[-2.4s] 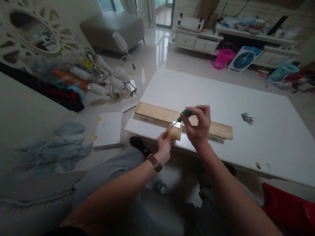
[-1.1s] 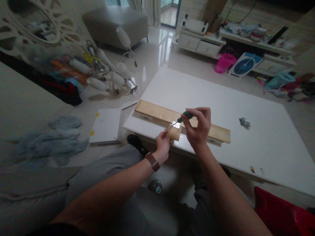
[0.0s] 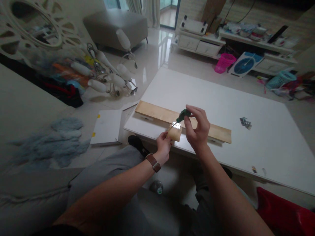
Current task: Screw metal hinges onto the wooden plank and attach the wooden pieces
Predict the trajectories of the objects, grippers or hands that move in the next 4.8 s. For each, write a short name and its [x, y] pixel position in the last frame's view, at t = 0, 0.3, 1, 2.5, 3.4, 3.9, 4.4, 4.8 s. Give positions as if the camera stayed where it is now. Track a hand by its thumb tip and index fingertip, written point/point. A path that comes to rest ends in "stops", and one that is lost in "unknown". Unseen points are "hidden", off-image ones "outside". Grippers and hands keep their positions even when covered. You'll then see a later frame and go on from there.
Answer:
green-handled screwdriver: [180, 119] [180, 120] [180, 119] [203, 170] [180, 174] stops
right hand: [186, 117]/[184, 107] [183, 116]/[185, 110] [184, 116]/[183, 110] [169, 180]/[164, 173] [159, 187]/[156, 183] stops

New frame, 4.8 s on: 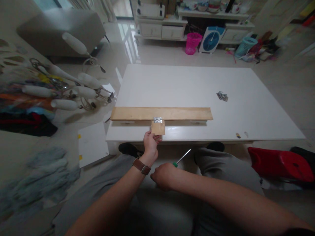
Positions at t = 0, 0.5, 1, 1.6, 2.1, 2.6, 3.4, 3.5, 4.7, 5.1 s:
right hand: [158, 184]/[156, 180] [158, 184]/[156, 180] [160, 188]/[156, 181] stops

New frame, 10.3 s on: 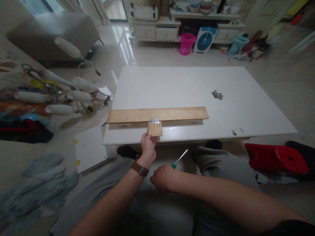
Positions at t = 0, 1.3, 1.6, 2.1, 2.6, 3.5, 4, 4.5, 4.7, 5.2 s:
green-handled screwdriver: [174, 165] [175, 165] [175, 165] [175, 165] [174, 165] [174, 165] [174, 165] [168, 143] [175, 119] [174, 106]
right hand: [160, 190]/[156, 184] [161, 191]/[156, 184] [160, 190]/[156, 184] [161, 191]/[156, 184] [160, 191]/[156, 185] [161, 191]/[156, 184] [160, 190]/[156, 183] [168, 154]/[159, 144] [173, 111]/[176, 99] [173, 99]/[182, 81]

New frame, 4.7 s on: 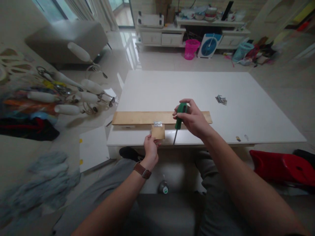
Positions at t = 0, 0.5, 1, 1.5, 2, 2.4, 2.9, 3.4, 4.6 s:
green-handled screwdriver: [179, 123] [178, 110] [186, 112] [182, 121] [180, 133] [179, 134] [180, 135] [180, 135] [182, 142]
small square wooden piece with hinge: [158, 132] [158, 133] [158, 123] [158, 119] [158, 119] [158, 119] [158, 119] [158, 119] [158, 133]
left hand: [156, 138]/[153, 135] [155, 138]/[152, 134] [150, 127]/[148, 126] [151, 127]/[150, 125] [155, 134]/[154, 131] [154, 132]/[155, 128] [151, 132]/[155, 128] [151, 132]/[155, 129] [153, 135]/[155, 134]
right hand: [177, 115]/[181, 104] [177, 103]/[187, 87] [180, 107]/[182, 97] [173, 120]/[171, 118] [168, 132]/[164, 128] [167, 135]/[162, 129] [166, 137]/[162, 131] [166, 137]/[162, 130] [170, 148]/[167, 146]

